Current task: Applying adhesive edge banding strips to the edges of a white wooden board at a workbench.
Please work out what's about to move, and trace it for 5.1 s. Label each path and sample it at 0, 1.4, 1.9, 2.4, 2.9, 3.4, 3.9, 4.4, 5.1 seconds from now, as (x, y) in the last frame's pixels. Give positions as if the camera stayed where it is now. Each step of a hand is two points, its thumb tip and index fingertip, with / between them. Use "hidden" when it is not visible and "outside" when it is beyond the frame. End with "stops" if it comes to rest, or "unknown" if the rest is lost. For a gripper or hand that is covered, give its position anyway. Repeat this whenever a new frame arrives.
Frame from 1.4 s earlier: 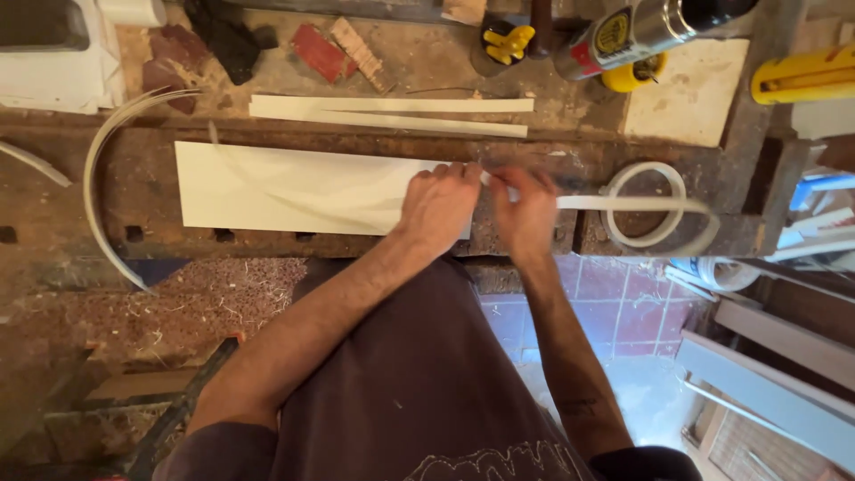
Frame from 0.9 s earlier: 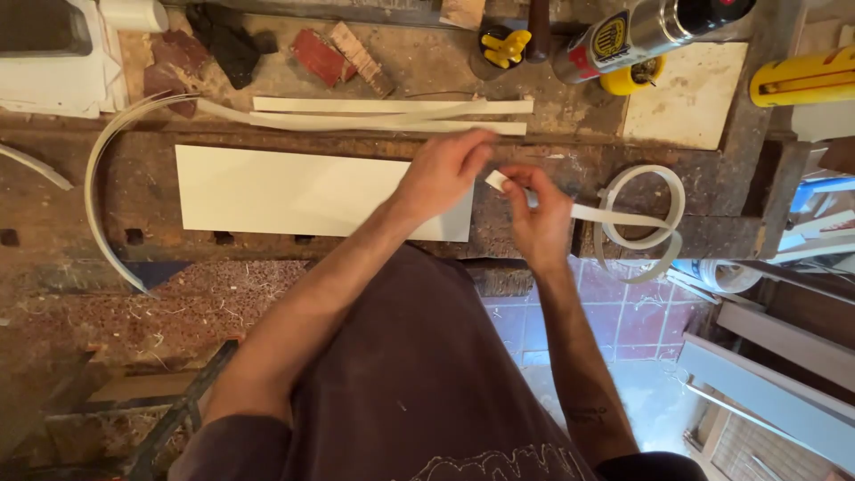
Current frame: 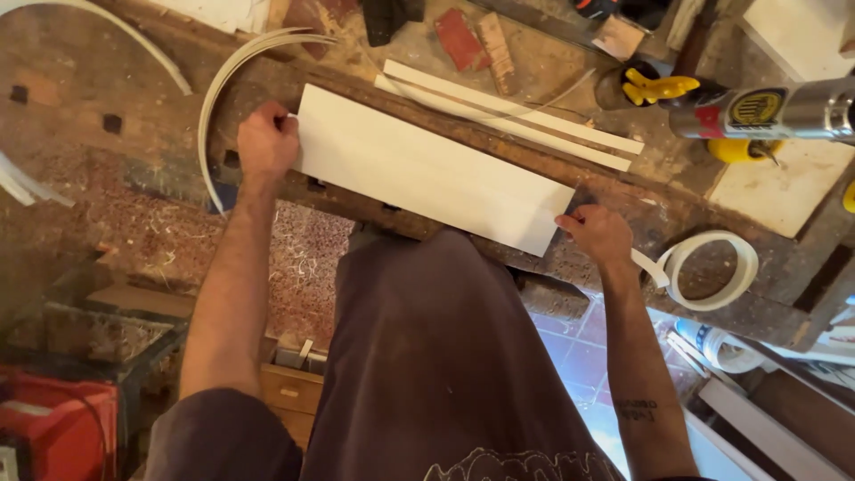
roll of white edge banding: (709, 270) (749, 269) (766, 272) (704, 272) (703, 266) (710, 263) (718, 256) (729, 270) (745, 272)
cut white edge banding strip: hidden hidden hidden hidden hidden hidden hidden (422, 147) (475, 155)
left hand: (289, 117)/(286, 114) (573, 183)/(574, 184) (567, 212)/(562, 210) (332, 135)/(328, 138) (293, 116)/(289, 116) (292, 124)/(289, 125) (497, 187)/(489, 177) (590, 225)/(586, 224) (620, 226)/(623, 215)
right hand: (558, 218)/(568, 224) (618, 226)/(620, 224) (569, 231)/(589, 206) (527, 230)/(533, 228) (556, 227)/(566, 222) (557, 225)/(575, 222) (572, 245)/(578, 240) (605, 229)/(612, 225) (611, 222)/(642, 208)

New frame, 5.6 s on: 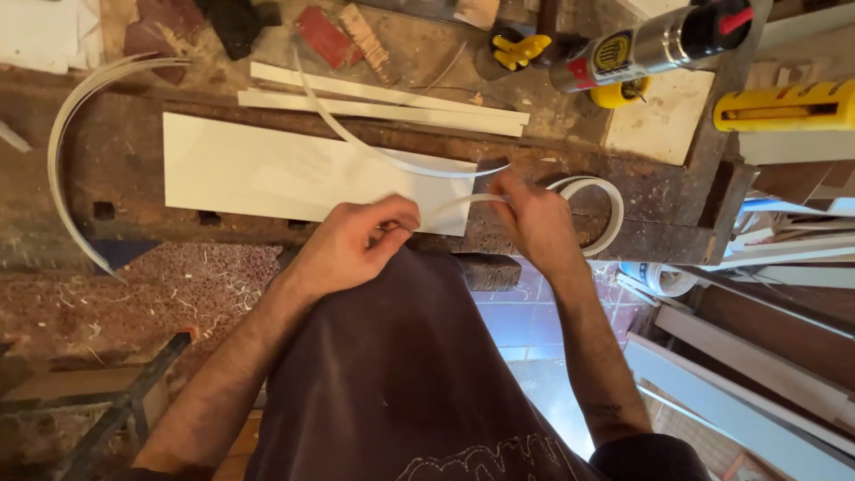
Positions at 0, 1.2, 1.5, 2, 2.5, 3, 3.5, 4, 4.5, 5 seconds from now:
roll of white edge banding: (585, 215) (538, 225) (545, 221) (554, 223) (568, 225) (571, 220) (570, 217) (579, 224) (592, 207) (567, 214)
cut white edge banding strip: (374, 152) (374, 152) (374, 152) (374, 152) (374, 152) (374, 152) (374, 152) (383, 158) (410, 97) (410, 97)
cut white edge banding strip: hidden hidden hidden hidden hidden (315, 166) (287, 188) (373, 110) (390, 120) (390, 120)
left hand: (402, 229)/(414, 215) (191, 170)/(184, 167) (181, 164)/(167, 162) (178, 164)/(164, 155) (197, 156)/(167, 144) (470, 206)/(461, 209) (438, 193)/(440, 186) (468, 186)/(498, 134) (507, 163)/(499, 142) (450, 134)/(453, 135)
right hand: (489, 207)/(490, 195) (454, 208)/(457, 209) (461, 202)/(472, 215) (470, 208)/(481, 216) (474, 209)/(488, 208) (476, 214)/(479, 210) (489, 185)/(496, 185) (582, 185)/(593, 177) (543, 188)/(563, 177) (501, 233)/(539, 214)

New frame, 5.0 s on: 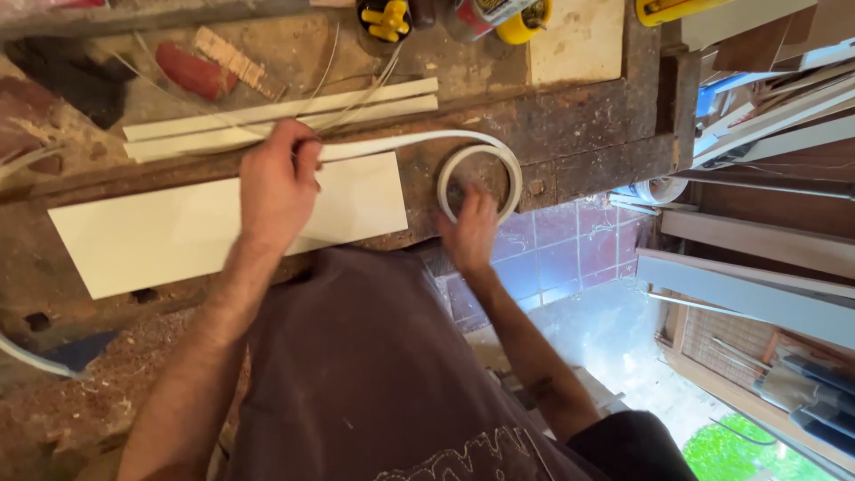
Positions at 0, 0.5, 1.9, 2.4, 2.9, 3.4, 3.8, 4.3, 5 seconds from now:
roll of white edge banding: (480, 183) (581, 163) (505, 170) (510, 161) (524, 163) (515, 172) (532, 174) (523, 179) (488, 186)
cut white edge banding strip: hidden hidden hidden hidden hidden (261, 242) (252, 235) (234, 155) (234, 155)
left hand: (314, 147)/(317, 147) (265, 188)/(274, 183) (69, 263)/(66, 251) (71, 266)/(70, 250) (93, 249)/(70, 235) (409, 194)/(402, 203) (393, 179)/(393, 180) (398, 190)/(384, 199) (60, 268)/(60, 269)
right hand: (432, 216)/(461, 186) (564, 168)/(569, 135) (399, 192)/(408, 188) (398, 193)/(406, 183) (403, 195)/(410, 188) (410, 195)/(410, 187) (425, 169)/(427, 164) (408, 183)/(409, 164) (382, 214)/(388, 203)

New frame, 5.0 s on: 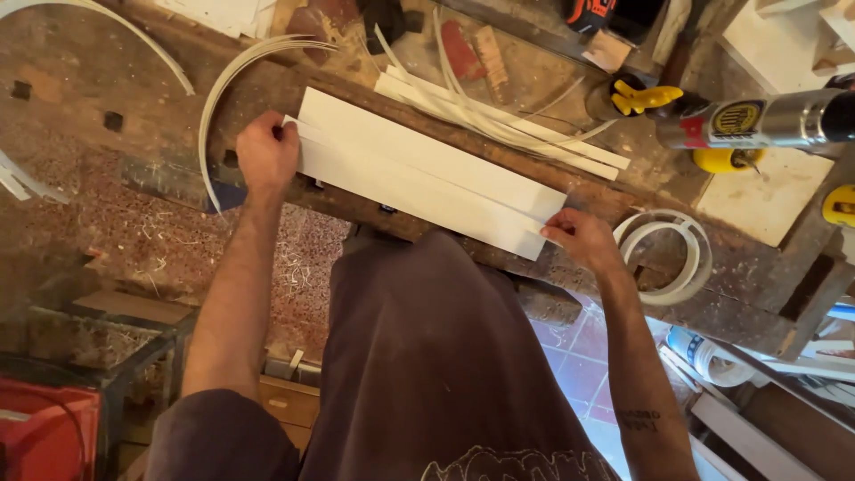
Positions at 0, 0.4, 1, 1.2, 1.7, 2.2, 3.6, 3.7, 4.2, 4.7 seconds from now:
roll of white edge banding: (663, 258) (660, 257) (666, 250) (663, 252) (682, 246) (709, 255) (698, 273) (696, 271) stops
cut white edge banding strip: hidden hidden hidden hidden (423, 159) (462, 143) (549, 152) (549, 152) hidden hidden
left hand: (289, 123)/(286, 124) (289, 128)/(283, 123) (293, 130)/(288, 126) (291, 130)/(287, 128) (530, 208)/(536, 194) (589, 235)/(586, 233) (626, 267)/(668, 271) (629, 265)/(658, 268) (643, 264)/(670, 260) (665, 266)/(702, 244)
right hand: (541, 230)/(546, 224) (548, 228)/(556, 232) (553, 221)/(563, 226) (549, 222)/(570, 219) (572, 240)/(576, 230) (587, 237)/(593, 231) (692, 332)/(694, 326) (700, 327)/(701, 322) (678, 303)/(690, 318) (673, 305)/(693, 308)

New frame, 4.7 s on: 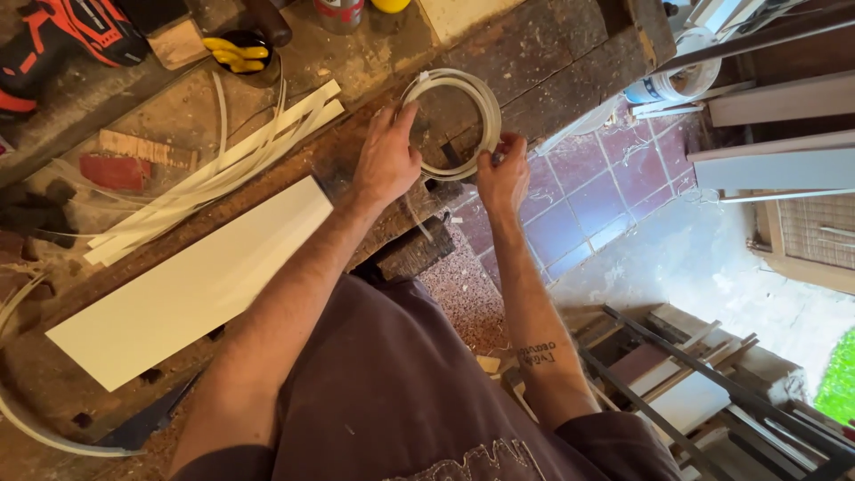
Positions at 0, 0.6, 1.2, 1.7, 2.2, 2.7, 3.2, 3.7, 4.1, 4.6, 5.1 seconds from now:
roll of white edge banding: (449, 124) (450, 117) (473, 126) (478, 122) (470, 134) (406, 153) outside outside outside outside outside
left hand: (412, 153)/(415, 104) (411, 126)/(407, 98) (363, 163)/(341, 127) (390, 152)/(369, 118) (439, 203)/(426, 188) (372, 191)/(370, 183) outside outside outside outside outside
right hand: (483, 155)/(501, 137) (490, 132)/(503, 126) (510, 127)/(531, 111) (520, 97)/(532, 94) (504, 144)/(514, 138) (418, 198)/(438, 187) (146, 465)/(71, 421) outside outside outside outside

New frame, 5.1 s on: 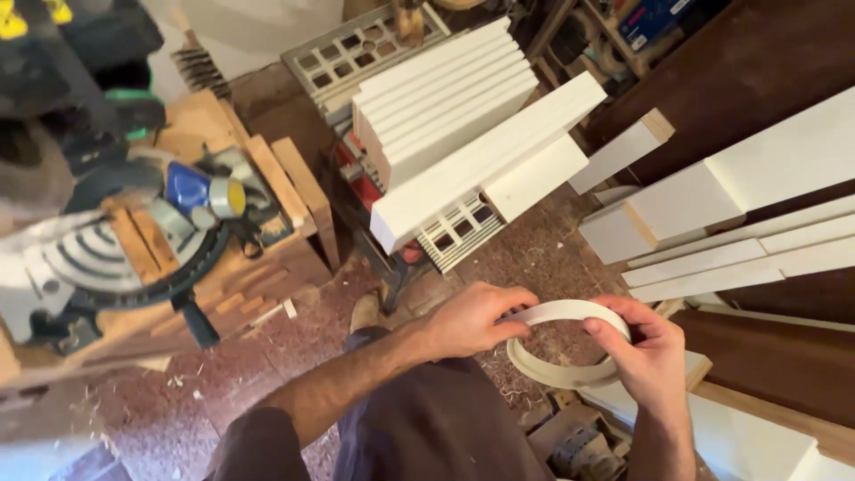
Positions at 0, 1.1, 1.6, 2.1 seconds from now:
roll of white edge banding: (566, 343) (318, 24) (347, 58) (444, 18)
left hand: (532, 333)/(542, 312) (316, 52)/(313, 58) (341, 82)/(320, 96) (428, 52)/(439, 42)
right hand: (588, 326)/(588, 309) (497, 218)/(493, 217) (515, 257)/(511, 258) (557, 298)/(529, 289)

